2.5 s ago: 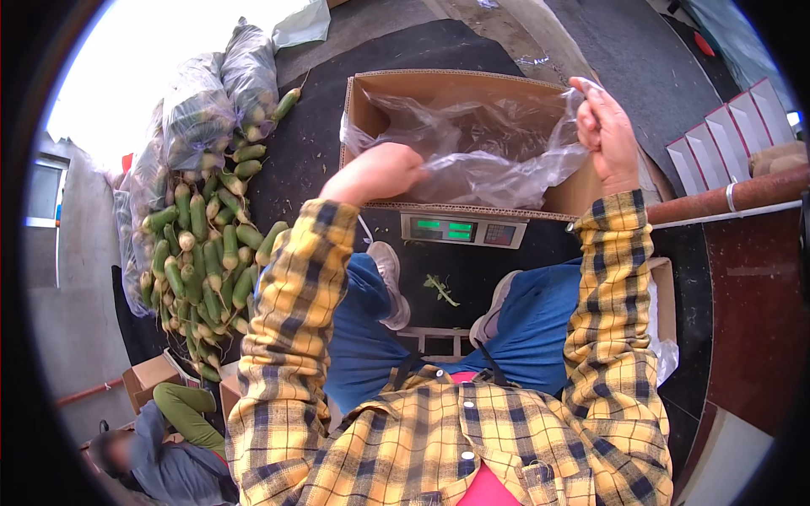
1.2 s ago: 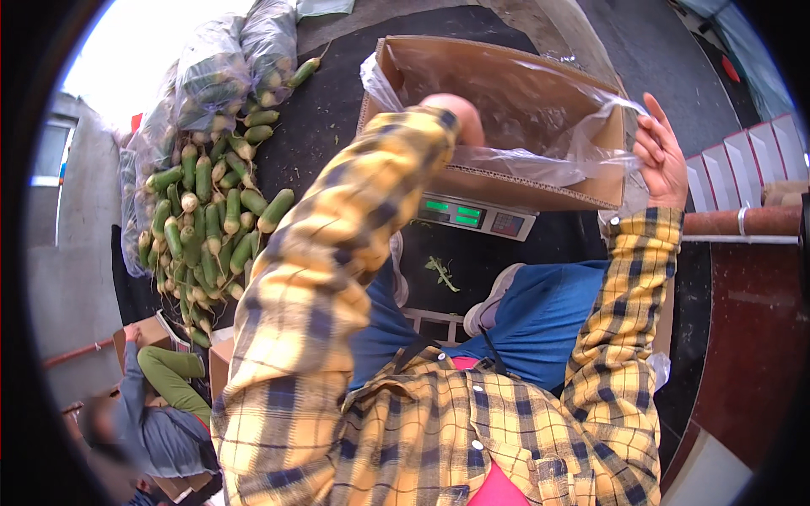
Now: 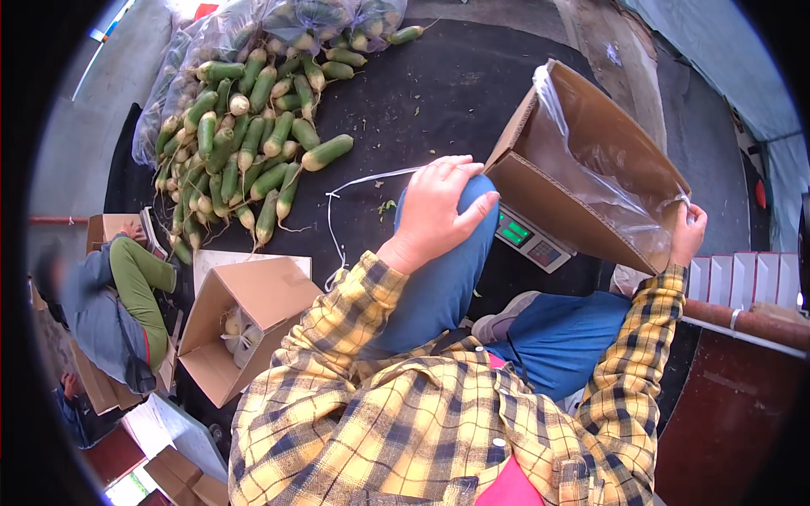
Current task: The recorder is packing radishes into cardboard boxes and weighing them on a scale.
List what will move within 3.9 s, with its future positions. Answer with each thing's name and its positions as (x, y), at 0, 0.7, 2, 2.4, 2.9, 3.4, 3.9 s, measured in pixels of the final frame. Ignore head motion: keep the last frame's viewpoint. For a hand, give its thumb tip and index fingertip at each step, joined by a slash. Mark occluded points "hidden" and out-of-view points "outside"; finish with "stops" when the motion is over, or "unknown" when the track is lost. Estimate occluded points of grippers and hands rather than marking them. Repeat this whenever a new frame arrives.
clear plastic liner bag: (595, 171) (636, 204) (590, 186) (615, 204) (624, 198) (615, 194) (637, 202)
green radish: (327, 152) (327, 152) (344, 129) (690, 91) (586, 186) hidden hidden
left hand: (485, 197)/(476, 165) (330, 181)/(321, 170) (349, 136)/(343, 128) (677, 152)/(682, 119) (568, 183)/(576, 170) (553, 196)/(544, 178) (521, 114)/(522, 98)
right hand: (684, 200)/(690, 204) (703, 222)/(708, 230) (700, 219)/(703, 226) (693, 226)/(697, 227) (699, 216)/(701, 214) (715, 224)/(715, 207) (716, 226)/(716, 213)

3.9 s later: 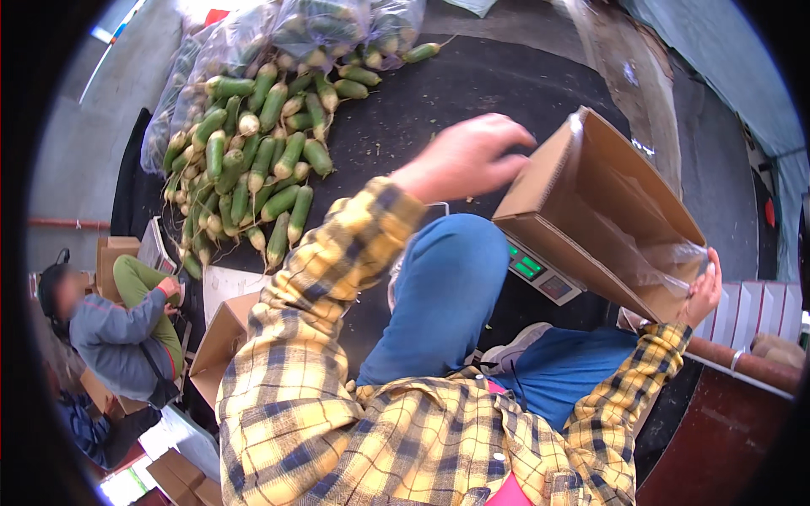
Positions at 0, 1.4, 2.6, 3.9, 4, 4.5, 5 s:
clear plastic liner bag: (633, 234) (660, 244) (627, 232) (669, 266) (673, 264) (671, 268) (655, 258)
green radish: hidden (250, 173) (587, 200) hidden hidden hidden hidden
green radish: (280, 202) (280, 202) (280, 202) (280, 202) (271, 202) (275, 215) (309, 163)
left hand: (516, 163)/(518, 144) (239, 185)/(248, 193) (569, 194)/(573, 167) (277, 222)/(263, 210) (277, 222)/(261, 207) (286, 232)/(275, 211) (325, 177)/(303, 159)
right hand: (711, 262)/(713, 248) (723, 280)/(719, 261) (702, 267)/(705, 250) (732, 287)/(730, 270) (733, 289)/(731, 272) (733, 295)/(730, 280) (726, 288)/(724, 273)

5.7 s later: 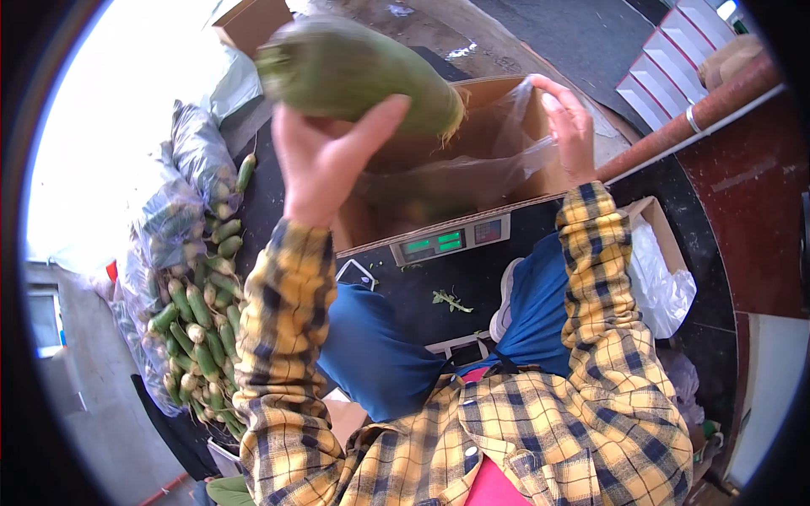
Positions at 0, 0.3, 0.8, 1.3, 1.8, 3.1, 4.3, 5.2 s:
clear plastic liner bag: (456, 171) (470, 161) (431, 173) (457, 165) (520, 134) (437, 178) (439, 168) (429, 171)
green radish: (361, 78) (471, 131) hidden hidden hidden hidden hidden hidden
green radish: (195, 333) (195, 333) (195, 333) (195, 333) (194, 331) (273, 187) hidden hidden
left hand: (386, 107)/(364, 75) (463, 158)/(451, 113) (280, 180)/(259, 159) (277, 325)/(269, 327) (200, 337)/(191, 335) (110, 141)/(146, 150) (390, 168)/(385, 161) (375, 186)/(364, 180)
right hand: (549, 98)/(537, 84) (542, 98)/(529, 85) (542, 95)/(529, 79) (572, 84)/(556, 71) (616, 79)/(596, 68) (549, 96)/(530, 87) (521, 96)/(505, 91) (517, 110)/(507, 112)

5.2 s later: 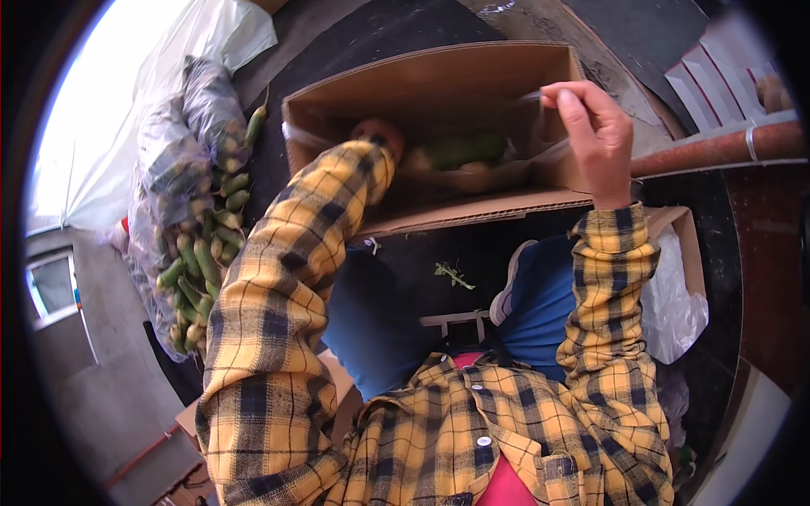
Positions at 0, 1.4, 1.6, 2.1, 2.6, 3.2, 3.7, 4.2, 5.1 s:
clear plastic liner bag: (449, 158) (560, 113) (569, 108) (566, 112) (408, 153) (433, 157) (379, 161) (410, 141) (529, 113)
green radish: hidden (272, 318) (271, 319) (283, 306) (211, 269) (467, 122) hidden hidden hidden
green radish: (245, 275) (245, 275) (245, 275) (245, 275) (245, 275) (245, 275) (245, 275) (245, 275) (223, 283)
white plastic strap: (326, 283) (326, 283) (326, 283) (326, 283) (307, 259) (325, 212) stops
left hand: (384, 152)/(373, 145) (286, 332)/(274, 333) (284, 329)/(269, 329) (299, 317)/(289, 318) (237, 292)/(220, 269) (422, 137)/(428, 95) (216, 225)/(211, 217) (260, 297)/(261, 300) (252, 268)/(254, 284)
right hand: (567, 94)/(553, 94) (640, 73)/(633, 55) (639, 70)/(634, 54) (641, 79)/(634, 63) (557, 96)/(558, 82) (537, 89)/(531, 77) (531, 79)/(518, 61) (553, 86)/(548, 95) (594, 82)/(590, 77)

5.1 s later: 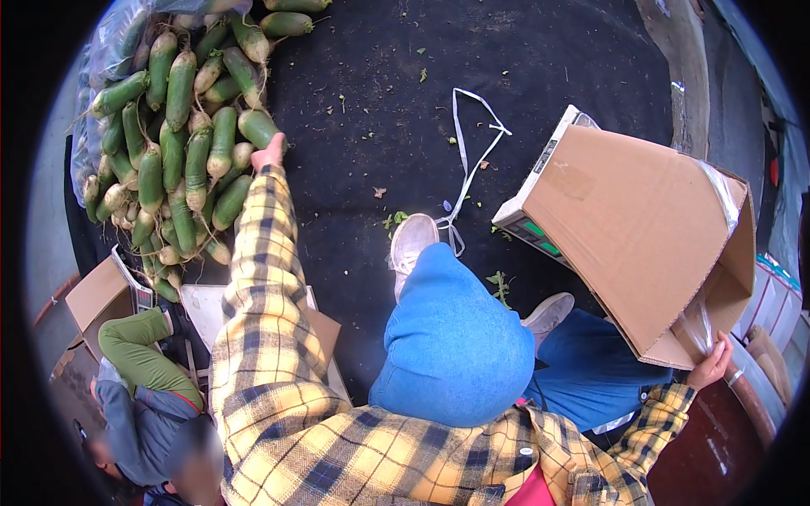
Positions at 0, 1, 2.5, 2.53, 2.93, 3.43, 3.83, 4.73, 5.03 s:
clear plastic liner bag: (700, 310) (650, 250) (664, 265) (662, 261) (652, 241) (677, 272) (701, 302) (707, 316) (706, 317)
green radish: (259, 129) (415, 194) hidden hidden hidden hidden hidden hidden hidden
green radish with leafy tip: (249, 38) (249, 38) (249, 38) (249, 38) (249, 38) (249, 38) (249, 38) (300, 57) (307, 55)
green radish with long root: (243, 76) (243, 76) (243, 76) (243, 76) (243, 76) (243, 76) (274, 56) (372, 122) (372, 122)
left hand: (309, 131)/(293, 147) (394, 194)/(373, 180) (785, 283)/(803, 266) (778, 238)/(795, 206) (280, 197)/(265, 189) (284, 120)/(273, 115) (288, 91)/(276, 92) (301, 114)/(284, 106) (296, 93)/(296, 105)
right hand: (730, 354)/(729, 342) (717, 345)/(722, 337) (722, 344)/(727, 322) (722, 344)/(728, 322) (723, 341)/(726, 325) (731, 349)/(730, 334) (727, 349)/(722, 336) (729, 355)/(724, 343) (726, 348)/(722, 336)

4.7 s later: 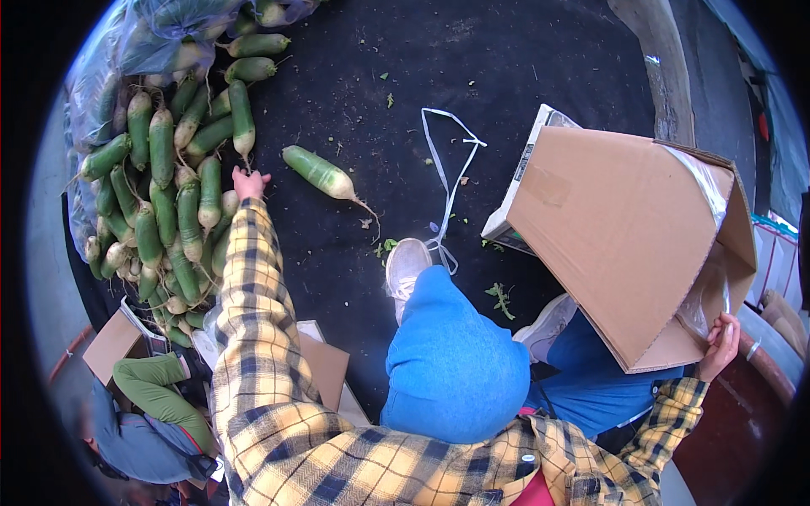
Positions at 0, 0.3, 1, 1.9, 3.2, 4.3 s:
clear plastic liner bag: (704, 291) (703, 291) (648, 244) (691, 295) (691, 295) (697, 260)
green radish with leafy tip: (242, 118) (246, 117) (374, 341) (627, 476) hidden hidden
green radish with long root: (319, 172) (319, 172) (319, 172) (319, 172) (319, 172) (299, 158)
left hand: (259, 170)/(241, 165) (248, 152)/(252, 163) (206, 410)/(214, 374) outside (731, 208)/(735, 162) (315, 150)/(309, 166)
right hand: (732, 327)/(725, 315) (728, 320)/(722, 308) (731, 327)/(740, 313) (601, 411)/(604, 411) (728, 277)/(730, 264) (751, 311)/(744, 300)

